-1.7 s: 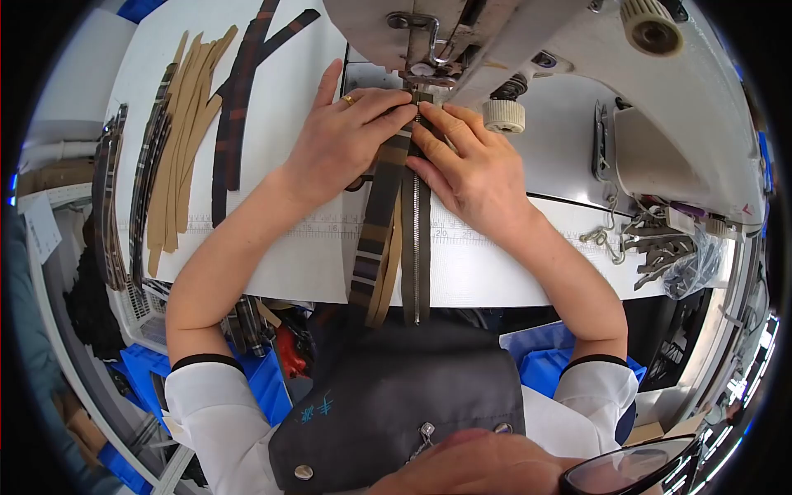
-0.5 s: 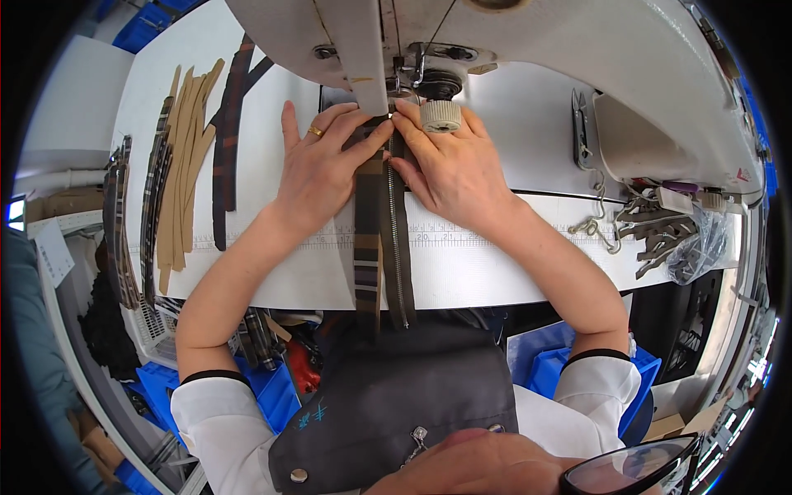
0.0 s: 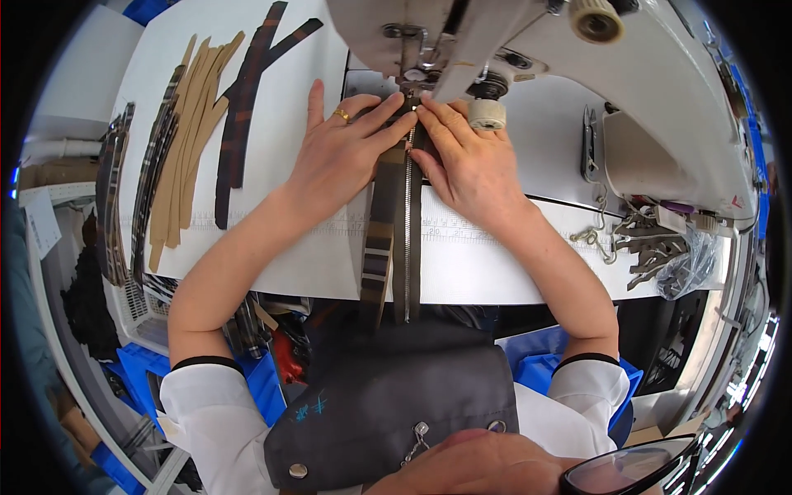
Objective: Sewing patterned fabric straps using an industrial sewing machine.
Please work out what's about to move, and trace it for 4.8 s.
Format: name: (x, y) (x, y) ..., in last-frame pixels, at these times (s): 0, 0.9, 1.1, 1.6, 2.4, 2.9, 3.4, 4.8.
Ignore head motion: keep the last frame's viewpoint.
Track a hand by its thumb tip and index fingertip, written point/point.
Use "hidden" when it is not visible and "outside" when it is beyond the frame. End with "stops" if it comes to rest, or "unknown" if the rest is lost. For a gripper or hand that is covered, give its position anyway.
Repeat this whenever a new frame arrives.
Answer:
brown and purple striped strap: (385, 210) (394, 208) (394, 209) (395, 208) (398, 208) stops
tan lining strip: (390, 272) hidden hidden hidden (384, 146) (378, 230) hidden hidden
left hand: (368, 145)/(410, 115) (378, 140)/(414, 112) (379, 140)/(414, 112) (378, 140)/(413, 114) (402, 153)/(415, 121) (392, 151)/(417, 122) (381, 150)/(418, 122) (381, 139)/(419, 110)
right hand: (414, 153)/(428, 123) (420, 148)/(431, 106) (423, 147)/(427, 106) (425, 146)/(427, 106) (452, 130)/(425, 97) (447, 136)/(415, 95) (461, 130)/(431, 101) (448, 125)/(429, 104)

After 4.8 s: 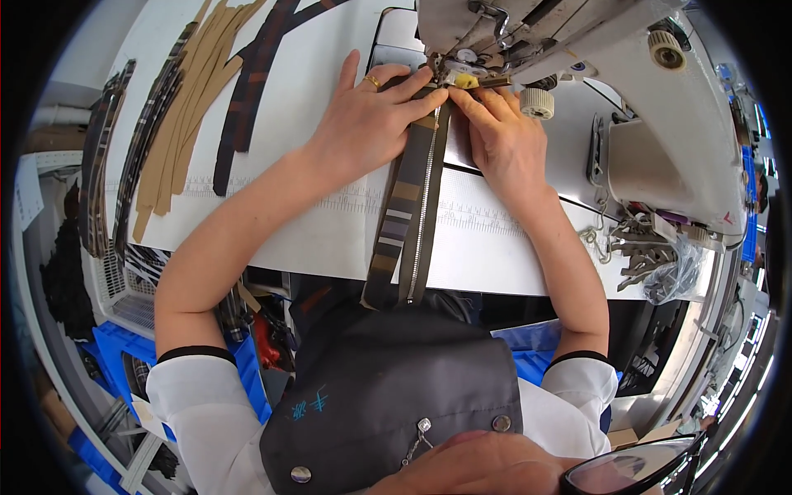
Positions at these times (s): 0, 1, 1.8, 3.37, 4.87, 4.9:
olive metal-tooth zipper: (427, 184) (435, 198) (435, 202) (425, 196) (429, 185) (429, 185)
brown and purple striped strap: (407, 184) (409, 193) (407, 199) (407, 201) (411, 181) (411, 182)
left hand: (395, 120)/(439, 94) (374, 244)/(399, 231) (381, 253)/(396, 248) (403, 183)/(423, 175) (405, 138)/(411, 108) (404, 137)/(411, 109)
right hand: (465, 114)/(450, 91) (422, 284)/(407, 270) (423, 283)/(404, 266) (411, 288)/(409, 257) (422, 292)/(406, 270) (422, 292)/(407, 269)

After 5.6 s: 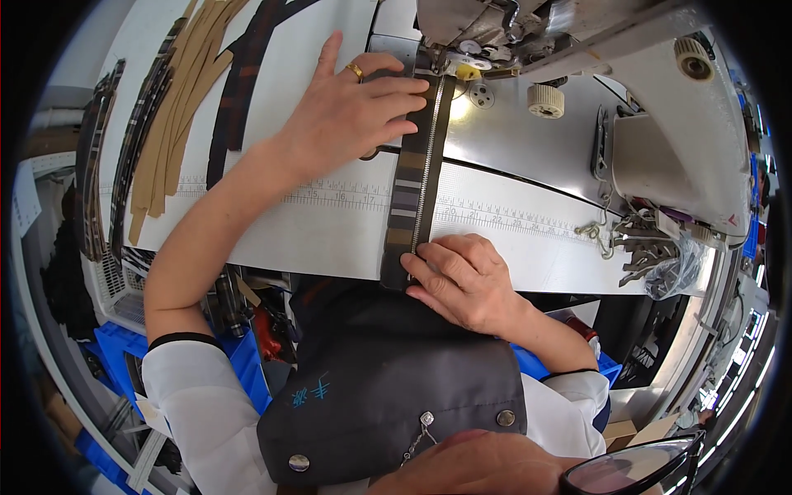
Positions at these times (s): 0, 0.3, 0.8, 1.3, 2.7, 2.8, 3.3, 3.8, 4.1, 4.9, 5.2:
olive metal-tooth zipper: (429, 162) (431, 152) (434, 124) (439, 92) (442, 88) (442, 90) (440, 88) (441, 83) stops
brown and purple striped strap: (412, 160) (414, 151) (421, 126) (423, 109) (424, 99) (424, 104) (422, 92) (426, 69) stops
left hand: (402, 132)/(413, 100) (403, 131)/(415, 101) (400, 125)/(412, 101) (404, 130)/(420, 95) (400, 116)/(423, 95) (404, 116)/(425, 98) (397, 114)/(421, 101) (406, 98)/(426, 85) (403, 86)/(418, 77) (403, 89)/(424, 83) (403, 94)/(421, 87)
right hand: (415, 290)/(408, 259) (413, 283)/(409, 254) (422, 255)/(414, 221) (429, 213)/(423, 178) (452, 128)/(443, 109) (452, 129)/(443, 111) (459, 137)/(430, 115) (462, 126)/(438, 97) (468, 118)/(448, 91) (477, 76)/(465, 73) (471, 104)/(453, 84)

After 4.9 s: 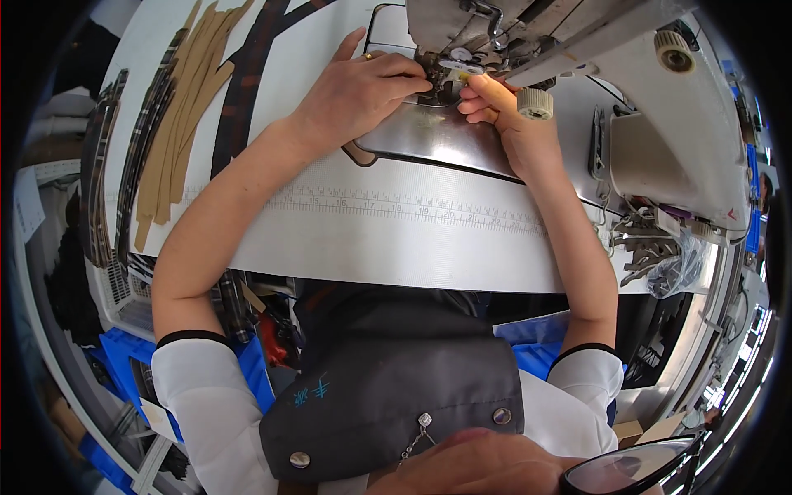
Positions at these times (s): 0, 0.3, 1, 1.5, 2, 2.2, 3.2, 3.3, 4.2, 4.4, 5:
olive metal-tooth zipper: (441, 87) (437, 88) (432, 82) (440, 80) hidden hidden (259, 9) (239, 130) (471, 173) (478, 219) (459, 220)
brown and purple striped strap: (428, 77) (426, 80) (424, 75) hidden hidden hidden (264, 27) (244, 150) (483, 185) (496, 222) (478, 222)
tan lining strip: hidden hidden hidden hidden hidden hidden hidden hidden (169, 121) (153, 188) (349, 303)
left hand: (401, 96)/(421, 90) (401, 101)/(418, 94) (397, 93)/(417, 85) (404, 94)/(422, 81) (398, 61)/(417, 70) (410, 0)/(416, 2) (225, 30)/(225, 25) (245, 167)/(250, 158) (173, 66)/(172, 61) (128, 153)/(146, 149) (377, 270)/(392, 257)
right hand: (472, 81)/(460, 79) (467, 109)/(449, 91) (463, 112)/(441, 84) (468, 109)/(451, 82) (492, 125)/(484, 105) (494, 128)/(486, 110) (458, 156)/(461, 110) (392, 226)/(390, 171) (546, 145)/(518, 109) (503, 182)/(474, 155) (495, 189)/(476, 151)

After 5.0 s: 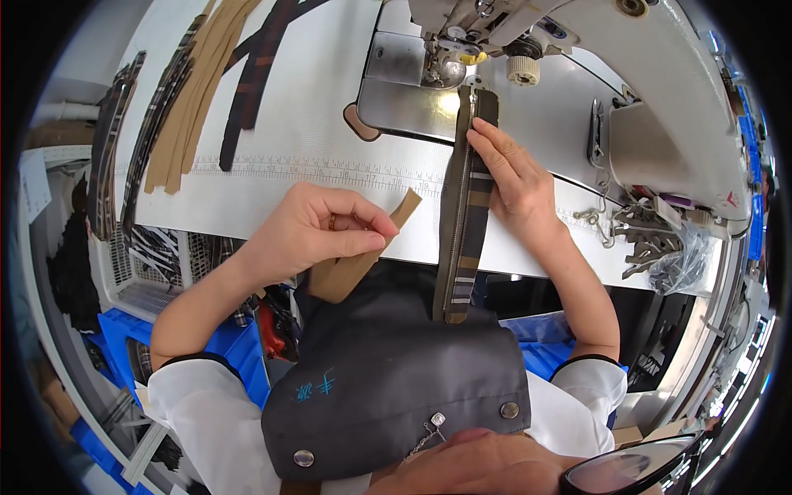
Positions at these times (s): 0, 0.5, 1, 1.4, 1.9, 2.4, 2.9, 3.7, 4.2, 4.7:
olive metal-tooth zipper: (459, 202) (429, 192) (458, 197) (456, 195) (457, 195) (441, 174) (428, 176) (427, 181) (424, 181) (412, 188)
brown and purple striped strap: (478, 204) (445, 198) (478, 202) (475, 199) (475, 199) (465, 179) (449, 177) (451, 181) (445, 182) (432, 190)
tan lining strip: (346, 272) (371, 224) (407, 189) (408, 184) (409, 183) (409, 182) (406, 182) (407, 182) (402, 185) (394, 185)
left hand: (376, 240)/(391, 229) (374, 195)/(394, 148) (402, 145)/(418, 97) (417, 132)/(429, 86) (421, 128)/(426, 82) (410, 110)/(422, 85) (409, 106)/(421, 86) (417, 107)/(431, 84) (412, 110)/(431, 86) (409, 106)/(425, 83)
right hand: (496, 174)/(476, 134) (486, 151)/(475, 121) (496, 153)/(478, 120) (495, 157)/(480, 119) (495, 154)/(480, 117) (481, 129)/(464, 105) (465, 116)/(449, 94) (468, 118)/(449, 94) (462, 120)/(446, 95) (434, 136)/(437, 96)

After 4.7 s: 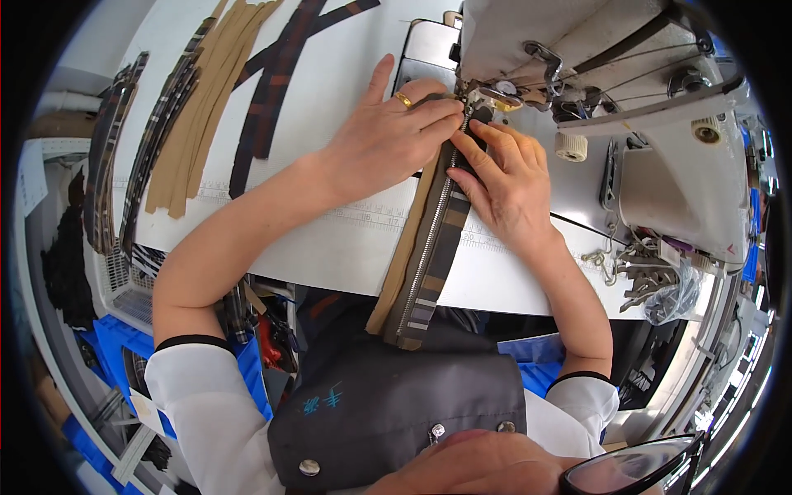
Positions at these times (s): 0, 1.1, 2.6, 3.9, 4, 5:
tan lining strip: (412, 223) (420, 212) (407, 239) (403, 223) (403, 223) (407, 232)
dark red-checked strap: (277, 74) (301, 58) (408, 225) (409, 215) (410, 215) (403, 223)
left hand: (432, 141)/(450, 117) outside (406, 152)/(444, 130) (407, 115)/(444, 110) (406, 115)/(444, 110) (420, 116)/(451, 114)
right hand: (455, 174)/(462, 133) (458, 171)/(459, 131) (450, 171)/(456, 132) (439, 174)/(453, 138) (438, 174)/(453, 138) (446, 174)/(455, 137)

